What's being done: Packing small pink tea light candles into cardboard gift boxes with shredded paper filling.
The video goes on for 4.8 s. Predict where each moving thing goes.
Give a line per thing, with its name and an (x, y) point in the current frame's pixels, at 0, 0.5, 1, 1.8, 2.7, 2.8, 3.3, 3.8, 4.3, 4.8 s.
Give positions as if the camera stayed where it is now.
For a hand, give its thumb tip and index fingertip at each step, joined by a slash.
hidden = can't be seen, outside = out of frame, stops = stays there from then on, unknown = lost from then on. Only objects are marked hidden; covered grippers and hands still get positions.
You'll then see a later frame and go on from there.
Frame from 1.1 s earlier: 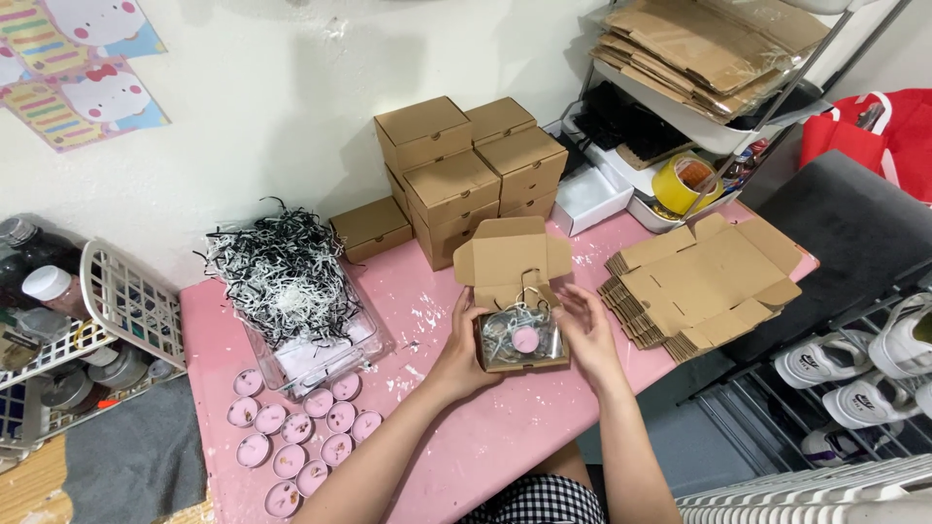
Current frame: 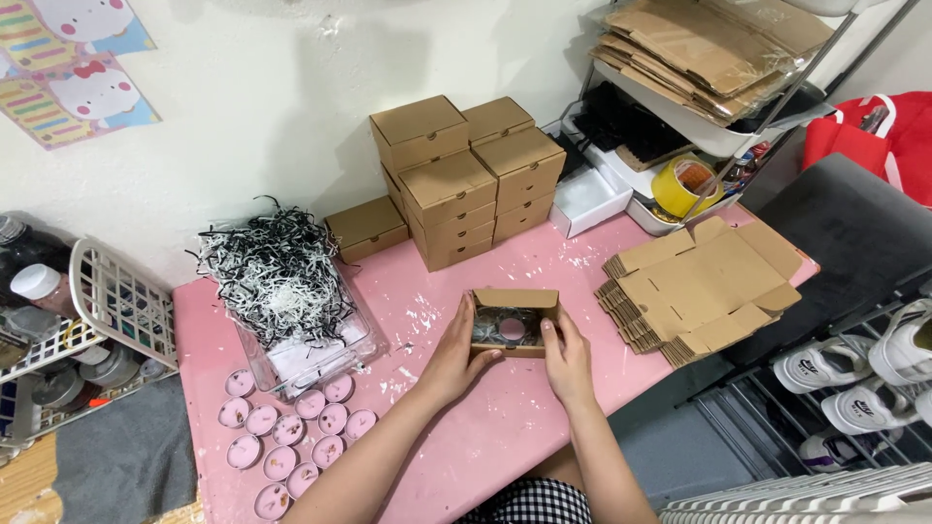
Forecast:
small filled cardboard gift box: (513, 325) (509, 322) (509, 318) (504, 315) (392, 283) (391, 270) (388, 258) stops
left hand: (500, 355)/(465, 293) (502, 353)/(462, 296) (498, 350)/(462, 290) (486, 333)/(485, 314) (418, 326)/(405, 296) (417, 311)/(401, 281) (418, 295)/(398, 265) (478, 274)/(465, 249) (473, 245)/(448, 212) (557, 294)/(562, 277)
right hand: (550, 322)/(551, 304) (537, 326)/(544, 299) (525, 337)/(550, 297) (532, 338)/(532, 325) (438, 303)/(423, 282) (433, 294)/(421, 269) (437, 274)/(432, 255) (499, 241)/(495, 231) (487, 237)/(514, 192) (613, 263)/(624, 251)

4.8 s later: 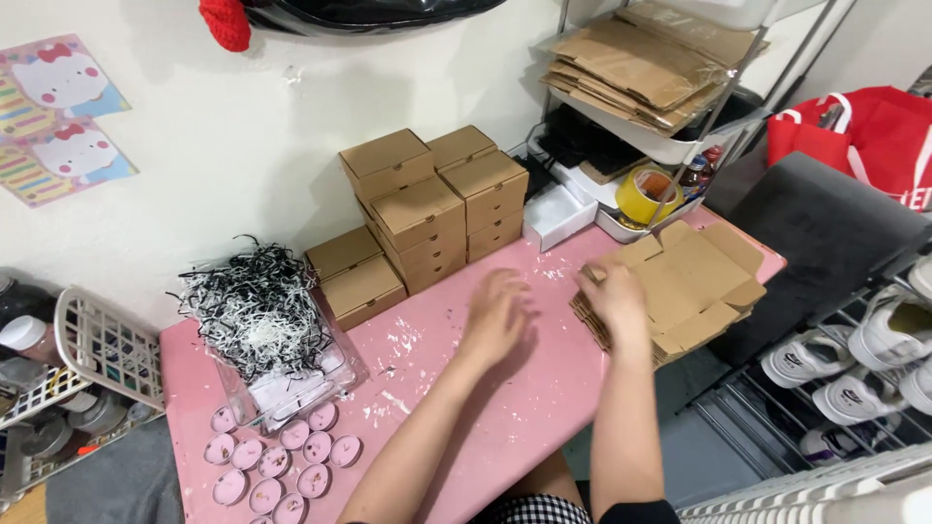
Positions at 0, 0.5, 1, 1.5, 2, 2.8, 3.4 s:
flat unfolded cardboard box blank: (684, 282) (684, 282) (682, 276) (682, 275) (683, 279) (458, 293) (428, 316)
left hand: (522, 311)/(525, 294) (584, 331)/(592, 300) (594, 335)/(601, 301) (588, 333)/(596, 286) (598, 346)/(608, 305) (424, 317)/(419, 269) (414, 377)/(379, 295)
right hand: (573, 277)/(583, 264) (610, 295)/(611, 294) (614, 291)/(608, 294) (605, 299)/(605, 300) (609, 292)/(617, 293) (510, 392)/(494, 368) (452, 430)/(439, 407)

